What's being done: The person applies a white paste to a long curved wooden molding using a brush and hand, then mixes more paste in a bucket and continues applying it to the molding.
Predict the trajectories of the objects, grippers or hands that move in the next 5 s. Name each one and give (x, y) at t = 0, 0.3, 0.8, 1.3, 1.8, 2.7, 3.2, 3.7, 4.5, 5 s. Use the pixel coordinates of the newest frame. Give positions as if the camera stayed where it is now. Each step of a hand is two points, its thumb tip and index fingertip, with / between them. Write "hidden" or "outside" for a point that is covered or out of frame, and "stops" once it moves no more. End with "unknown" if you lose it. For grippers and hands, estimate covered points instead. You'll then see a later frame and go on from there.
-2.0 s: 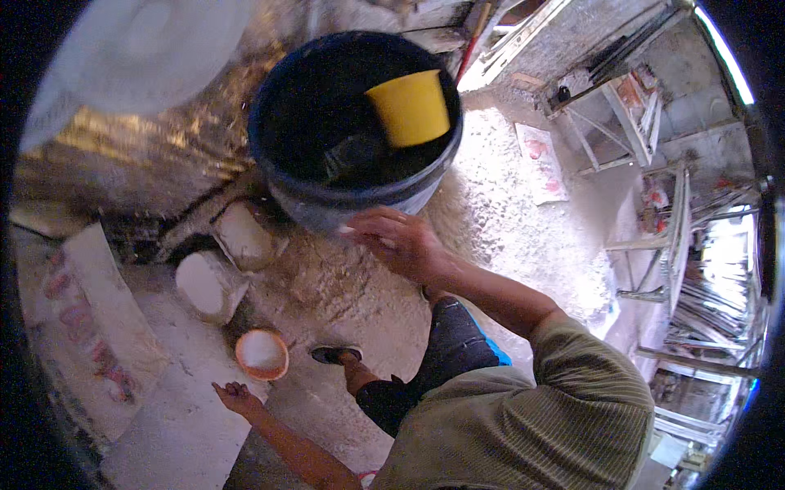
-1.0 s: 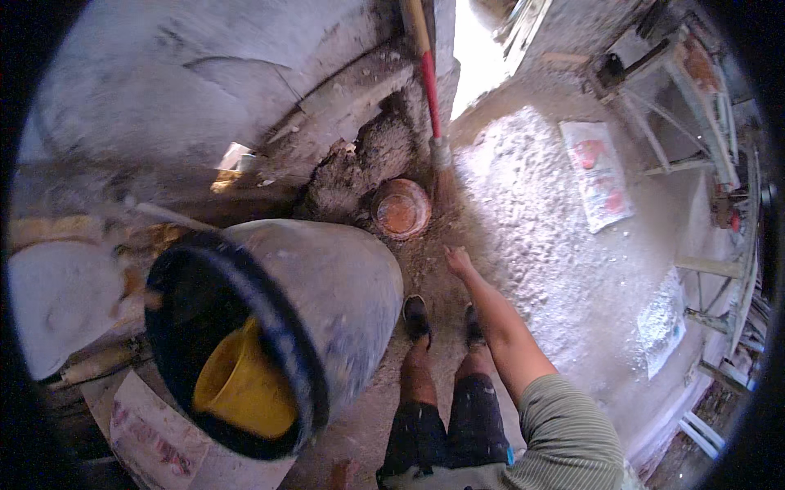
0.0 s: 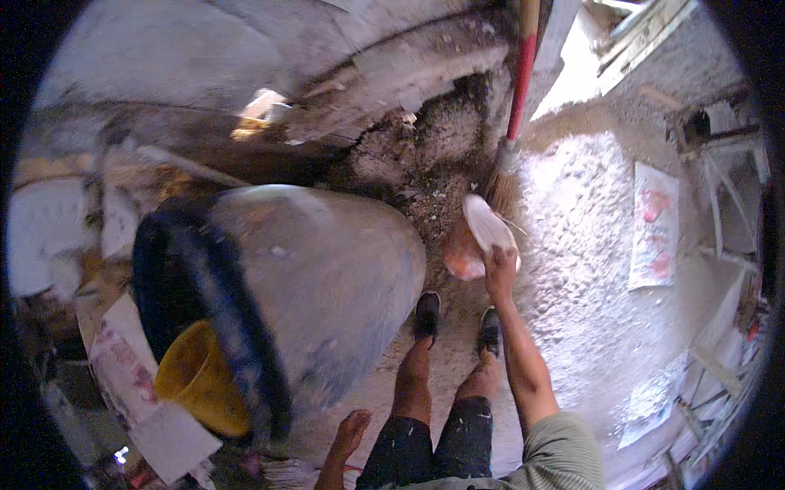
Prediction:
plaster-coated orange bucket with wire handle: (480, 240) (550, 340) outside outside (225, 488) (195, 450) (195, 444) (182, 436) (167, 417) (169, 420)
yellow plastic water dipper: (202, 377) (202, 377) (235, 327) (264, 286) (287, 290) (135, 328) (143, 323) (68, 350) (66, 353) (70, 375)
left hand: (369, 418)/(369, 412) (399, 446)/(414, 433) outside outside outside outside outside/(211, 487) outside/(201, 480) (186, 478)/(186, 456) (189, 482)/(189, 460)
right hand: (492, 253)/(499, 246) (556, 395)/(567, 383) unknown

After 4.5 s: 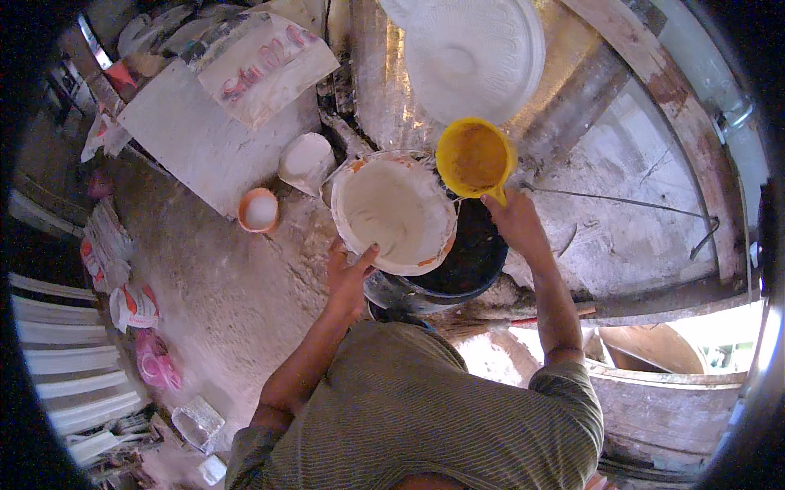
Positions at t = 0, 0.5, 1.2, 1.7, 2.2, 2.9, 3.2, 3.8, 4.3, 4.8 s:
plaster-coated orange bucket with wire handle: (392, 214) (387, 215) (380, 218) (296, 261) (156, 323) (85, 330) (96, 324) (142, 301) (149, 314) (145, 310)
yellow plastic water dipper: (475, 158) (457, 150) (483, 138) (471, 195) (274, 297) hidden hidden hidden hidden hidden
left hand: (374, 249)/(359, 231) (370, 252)/(352, 233) (363, 255)/(353, 238) (300, 299)/(290, 283) (188, 331)/(182, 318) (132, 337)/(136, 336) (200, 380)/(208, 385) (235, 380)/(243, 373) (228, 389)/(232, 391) (160, 358)/(158, 352)
right hand: (486, 195)/(497, 201) (467, 197)/(482, 196) (475, 190)/(478, 184) (478, 204)/(483, 202) (210, 197)/(216, 202) (78, 292)/(84, 292) (90, 295)/(94, 292) (138, 279)/(145, 274) (152, 297)/(154, 291) (137, 294)/(138, 287)

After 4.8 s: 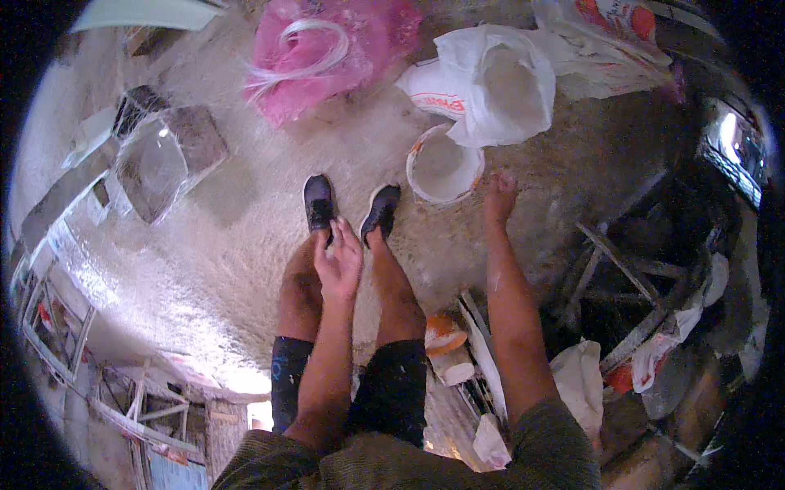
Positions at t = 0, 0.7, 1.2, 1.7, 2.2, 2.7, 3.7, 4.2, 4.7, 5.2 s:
open white plaster sack with red lettering: (485, 86) (482, 78) (482, 82) (490, 80) (481, 79) (479, 82) (470, 87) (472, 90) (464, 83) (476, 80)
left hand: (317, 231)/(334, 217) (470, 102)/(441, 88) (463, 103)/(461, 106) (486, 117)/(446, 86) (462, 165)/(432, 142) (391, 211)/(377, 195) (460, 108)/(451, 98) (455, 111)/(444, 104) (444, 116)/(433, 119) (456, 119)/(449, 122)
right hand: (493, 170)/(502, 171) (473, 86)/(481, 83) (490, 91)/(497, 93) (498, 81)/(510, 81) (511, 79)/(522, 71) (497, 90)/(508, 77) (518, 101)/(524, 90) (438, 155)/(437, 151) (497, 138)/(505, 132) (459, 90)/(467, 83)

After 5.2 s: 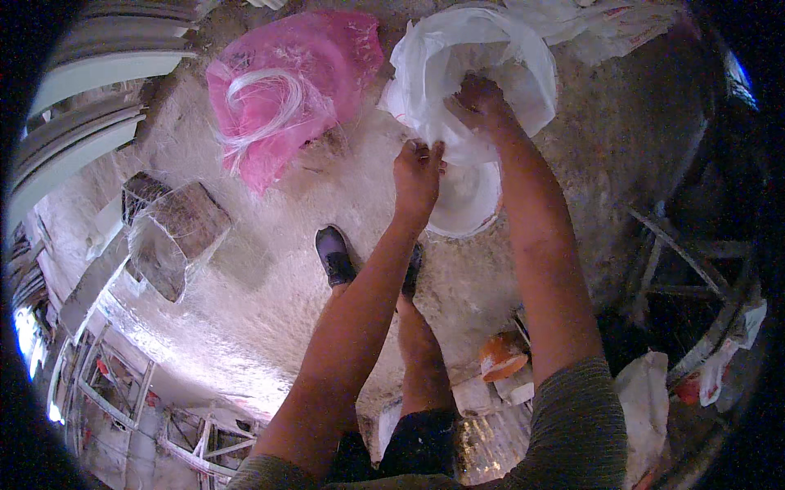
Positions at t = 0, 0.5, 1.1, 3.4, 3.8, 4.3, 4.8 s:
open white plaster sack with red lettering: (470, 81) (468, 85) (475, 119) (478, 121) (468, 119) (457, 107) (459, 108)
right hand: (451, 99)/(460, 88) (489, 74)/(479, 75) (474, 168)/(469, 167) (463, 172)/(456, 175) (523, 149)/(531, 142) (467, 110)/(471, 101) (516, 124)/(514, 115)

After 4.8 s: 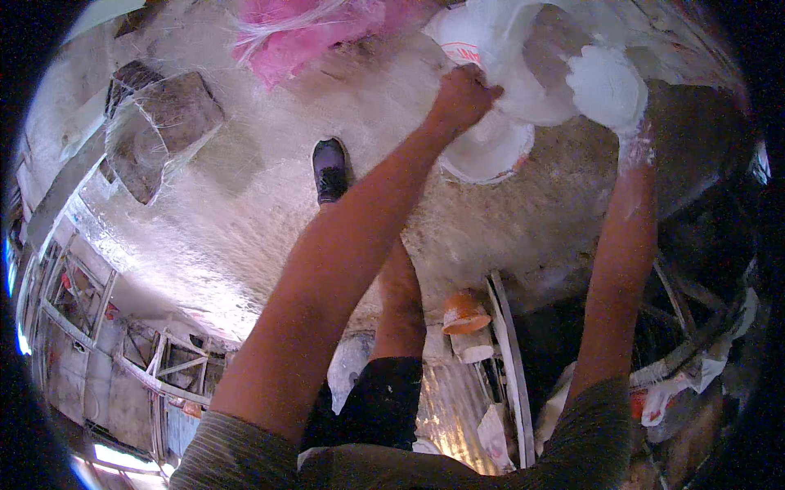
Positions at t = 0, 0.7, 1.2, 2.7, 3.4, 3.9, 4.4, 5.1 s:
open white plaster sack with red lettering: (527, 59) (544, 77) (459, 55) stops
left hand: (498, 89)/(481, 96) (504, 85)/(484, 90) (481, 125)/(471, 127) (216, 360)/(224, 354) (220, 371)/(222, 368) (164, 366)/(166, 362) (151, 353)/(152, 352) (108, 361)/(110, 357)
right hand: (578, 97)/(578, 89) (479, 144)/(481, 143) (494, 162)/(495, 161) (126, 374)/(128, 359) (82, 283)/(85, 276) (50, 273)/(50, 269) (55, 267)/(56, 264) (64, 315)/(59, 311)

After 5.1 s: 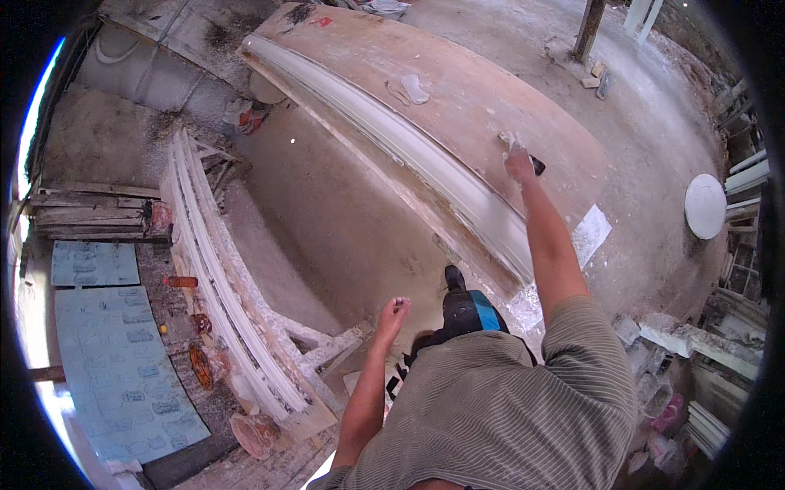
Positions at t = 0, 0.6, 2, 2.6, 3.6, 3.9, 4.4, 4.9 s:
dark-bladed putty scraper: (527, 157) (561, 192) (530, 296) (542, 277) (524, 235) (512, 220) (457, 171) (500, 214)
left hand: (408, 303)/(408, 301) (472, 216)/(484, 180) (504, 253)/(526, 241) (515, 247)/(525, 239) (439, 170)/(408, 135) (442, 178)/(408, 139) (417, 176)/(413, 147) (462, 194)/(473, 162)
right hand: (505, 156)/(512, 140) (563, 211)/(575, 216) (531, 295)/(532, 297) (539, 287)/(543, 289) (532, 256)/(531, 249) (525, 240)/(521, 232) (469, 192)/(472, 184) (490, 241)/(497, 242)

